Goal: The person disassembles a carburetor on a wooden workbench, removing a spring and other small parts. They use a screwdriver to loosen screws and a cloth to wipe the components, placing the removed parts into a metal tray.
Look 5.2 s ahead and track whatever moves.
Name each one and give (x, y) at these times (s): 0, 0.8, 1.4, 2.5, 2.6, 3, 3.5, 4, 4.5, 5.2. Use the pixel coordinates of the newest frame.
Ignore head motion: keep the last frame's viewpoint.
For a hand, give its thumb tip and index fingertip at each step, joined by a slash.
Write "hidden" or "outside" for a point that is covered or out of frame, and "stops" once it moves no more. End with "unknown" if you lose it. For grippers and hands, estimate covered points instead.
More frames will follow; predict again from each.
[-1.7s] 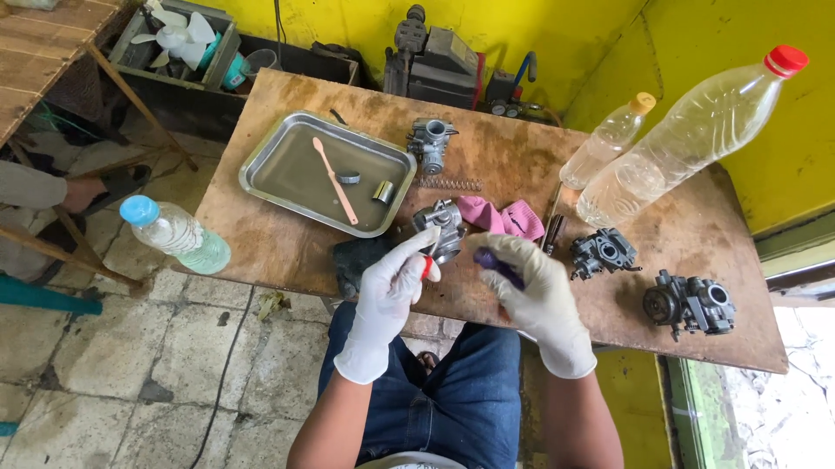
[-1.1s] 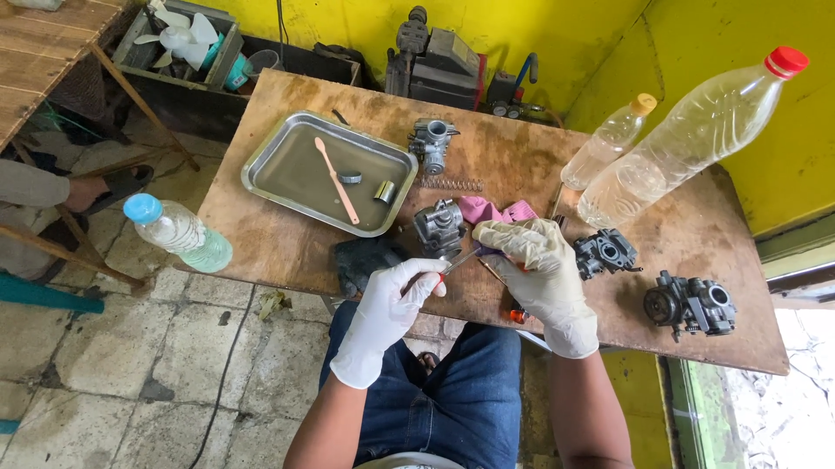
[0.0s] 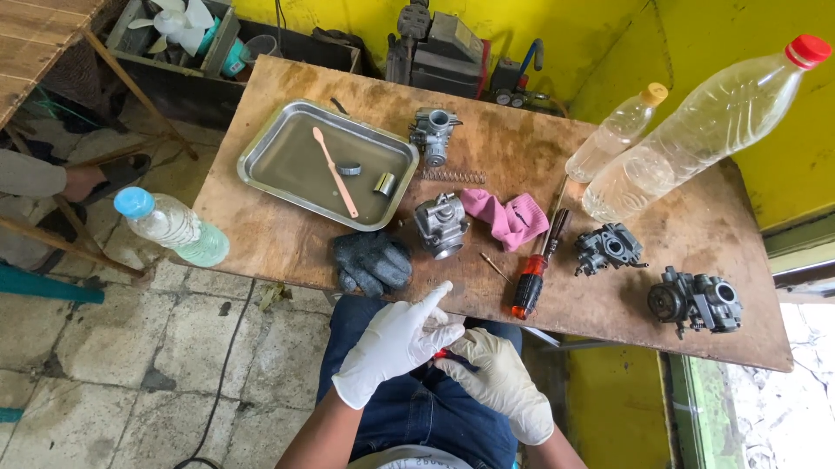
silver carburetor with float bowl: (441, 224) (441, 224) (441, 224) (437, 220) (429, 229) (420, 244) (443, 239) (476, 231) (477, 235) (462, 225)
purple screwdriver handle: (459, 361) hidden hidden (487, 269) stops
screwdriver shaft with red collar: (440, 354) (472, 307) (475, 239) hidden hidden hidden hidden hidden hidden hidden
left hand: (458, 328)/(450, 282) (400, 277)/(406, 244) (404, 273)/(406, 242) (407, 268)/(406, 241) (406, 266)/(403, 241) (400, 262)/(399, 244) (396, 266)/(401, 247) (394, 266)/(398, 250) (397, 267)/(401, 251) (401, 265)/(404, 254)
right hand: (437, 365)/(436, 342) (477, 322)/(470, 328) (473, 253)/(486, 238) (421, 252)/(458, 208) (424, 257)/(452, 209) (417, 277)/(458, 219) (425, 261)/(448, 240) (478, 256)/(473, 243) (482, 257)/(472, 239) (454, 248)/(453, 250)

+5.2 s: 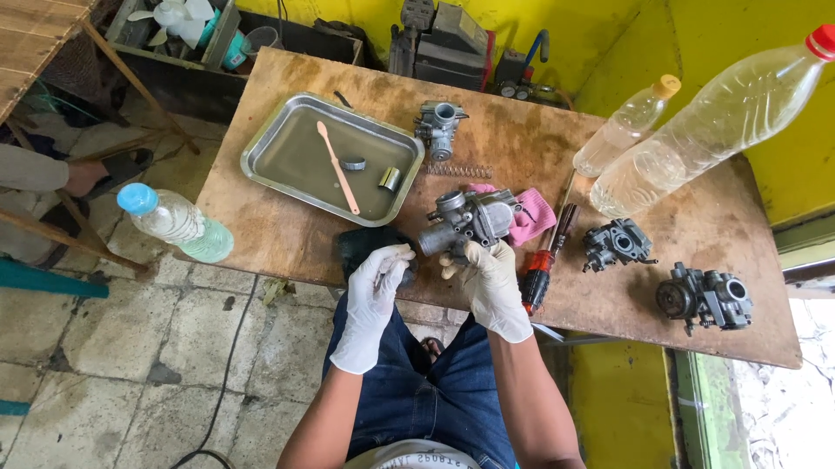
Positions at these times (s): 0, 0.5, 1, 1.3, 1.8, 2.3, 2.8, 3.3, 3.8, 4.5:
silver carburetor with float bowl: (470, 221) (499, 216) (549, 220) (513, 226) (513, 254) (524, 271) (496, 277) (494, 257) (526, 280) (501, 280)
right hand: (460, 245)/(459, 246) (486, 229)/(493, 231) (530, 231)/(536, 232) (497, 246)/(498, 234) (516, 272)/(480, 229) (543, 272)/(479, 261) (529, 282)/(478, 251) (520, 296)/(496, 255) (507, 292)/(510, 247) (447, 255)/(487, 208)

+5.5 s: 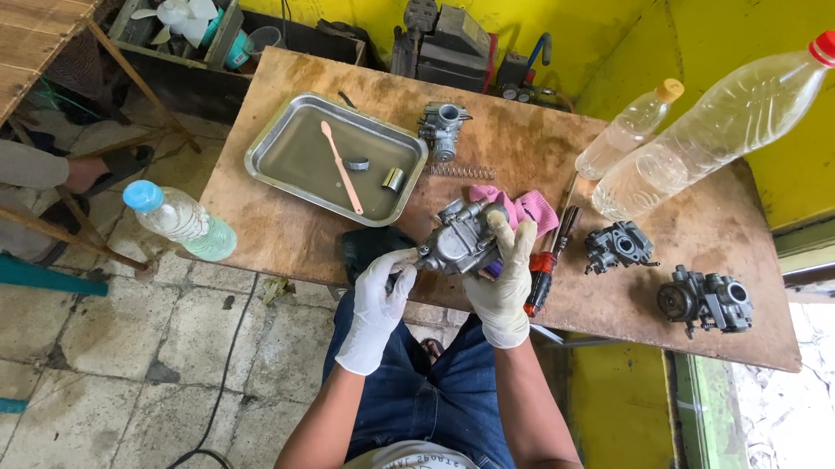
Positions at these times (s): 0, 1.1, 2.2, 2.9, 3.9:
silver carburetor with float bowl: (462, 238) (470, 221) (474, 215) (440, 230) (444, 227)
left hand: (417, 267)/(415, 254) (414, 268)/(415, 252) (417, 268)/(416, 253) (415, 267)/(393, 227) (422, 278)/(405, 233)
right hand: (457, 250)/(506, 215) (466, 243)/(474, 245) (472, 230)/(471, 231) (433, 250)/(459, 205) (433, 247)/(465, 209)

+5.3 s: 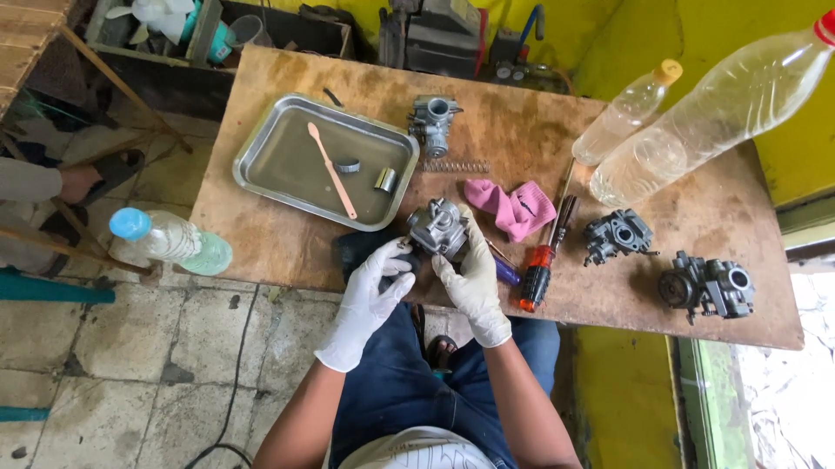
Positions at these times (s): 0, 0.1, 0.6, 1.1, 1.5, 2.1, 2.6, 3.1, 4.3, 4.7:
purple screwdriver handle: (505, 271) (505, 271) (505, 271) (505, 271) (486, 264) (502, 253) (526, 263) (561, 263) (472, 242) (481, 236)
screwdriver shaft with red collar: hidden hidden hidden (467, 248) (470, 242) (488, 219) (519, 221) (513, 245) hidden hidden
right hand: (436, 255)/(469, 203) (438, 256)/(468, 201) (464, 259)/(469, 213) (473, 261)/(491, 211) (475, 266)/(487, 236) (493, 243)/(499, 226) (524, 273)/(532, 231) (568, 252)/(592, 232) (442, 243)/(457, 195) (449, 239)/(455, 194)

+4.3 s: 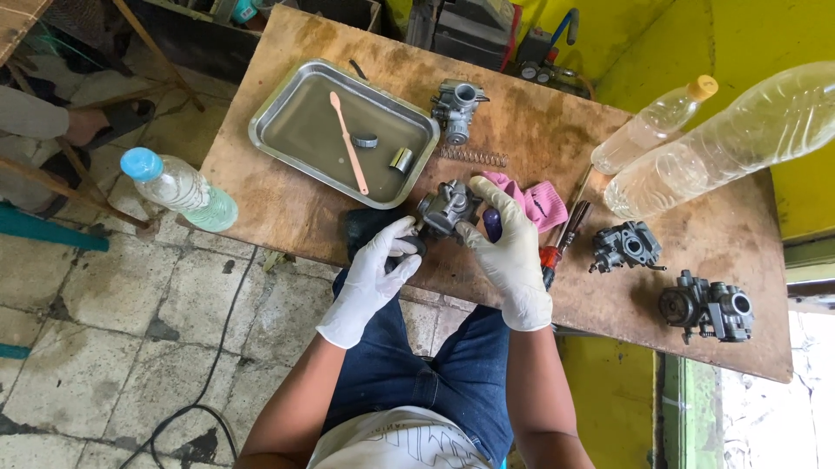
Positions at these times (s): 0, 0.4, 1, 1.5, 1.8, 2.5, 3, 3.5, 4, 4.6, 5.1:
purple screwdriver handle: (493, 224) (506, 220) (546, 240) (527, 201) (514, 204) (523, 239) (437, 289) (409, 260) (416, 268) (436, 283) (480, 311)
screwdriver shaft with red collar: hidden hidden (499, 263) (521, 232) (518, 233) (523, 264) (461, 307) (503, 286) (516, 279) (481, 277) (506, 274)
left hand: (415, 262)/(410, 223) (419, 262)/(412, 221) (418, 262)/(412, 221) (418, 261)/(411, 219) (418, 262)/(410, 220) (384, 252)/(375, 225) (434, 291)/(427, 253) (396, 251)/(387, 227) (402, 261)/(395, 238) (425, 275)/(412, 253) (475, 310)/(453, 282)
right hand: (453, 229)/(475, 182) (461, 226)/(472, 182) (521, 225)/(518, 208) (515, 227)/(543, 194) (509, 237)/(526, 201) (506, 263)/(513, 233) (435, 311)/(436, 282) (486, 293)/(476, 293) (519, 281)/(512, 268) (456, 280)/(460, 258) (496, 274)/(487, 261)

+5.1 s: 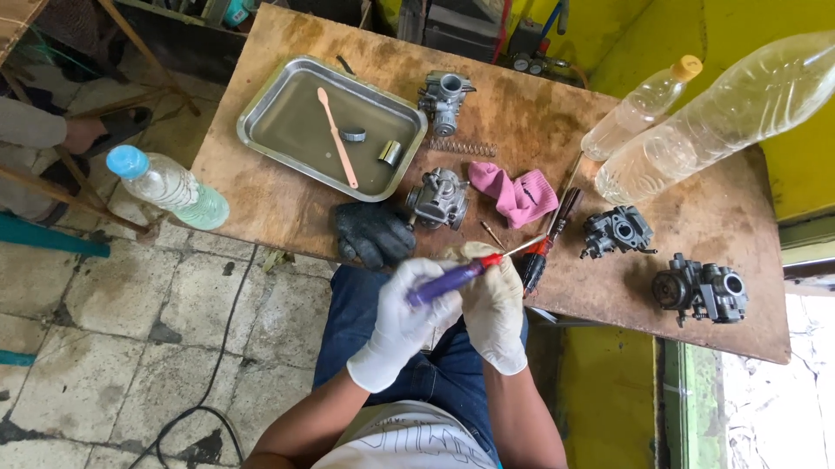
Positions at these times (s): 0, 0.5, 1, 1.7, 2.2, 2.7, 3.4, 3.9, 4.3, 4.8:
purple screwdriver handle: (444, 283) (491, 292) (479, 298) (490, 279) (505, 274) (510, 269) (516, 280) (533, 275) (555, 261) (557, 243)
screwdriver shaft with red collar: (493, 259) (496, 252) (472, 257) (478, 251) (486, 250) (488, 245) (493, 246) (505, 244) (509, 228) (509, 215)
left hand: (463, 296)/(441, 269) (447, 237)/(426, 177) (450, 230)/(429, 163) (460, 222)/(431, 168) (458, 223)/(431, 168) (459, 222)/(433, 167) (459, 221)/(433, 169) (470, 220)/(442, 169) (463, 216)/(428, 169) (464, 208)/(421, 170)
right hand: (483, 260)/(475, 248) (491, 269)/(481, 245) (467, 277)/(471, 246) (478, 277)/(484, 239) (488, 275)/(494, 241) (496, 273)/(497, 238) (508, 288)/(494, 235) (519, 274)/(521, 241) (555, 252)/(566, 249) (621, 247)/(562, 266)

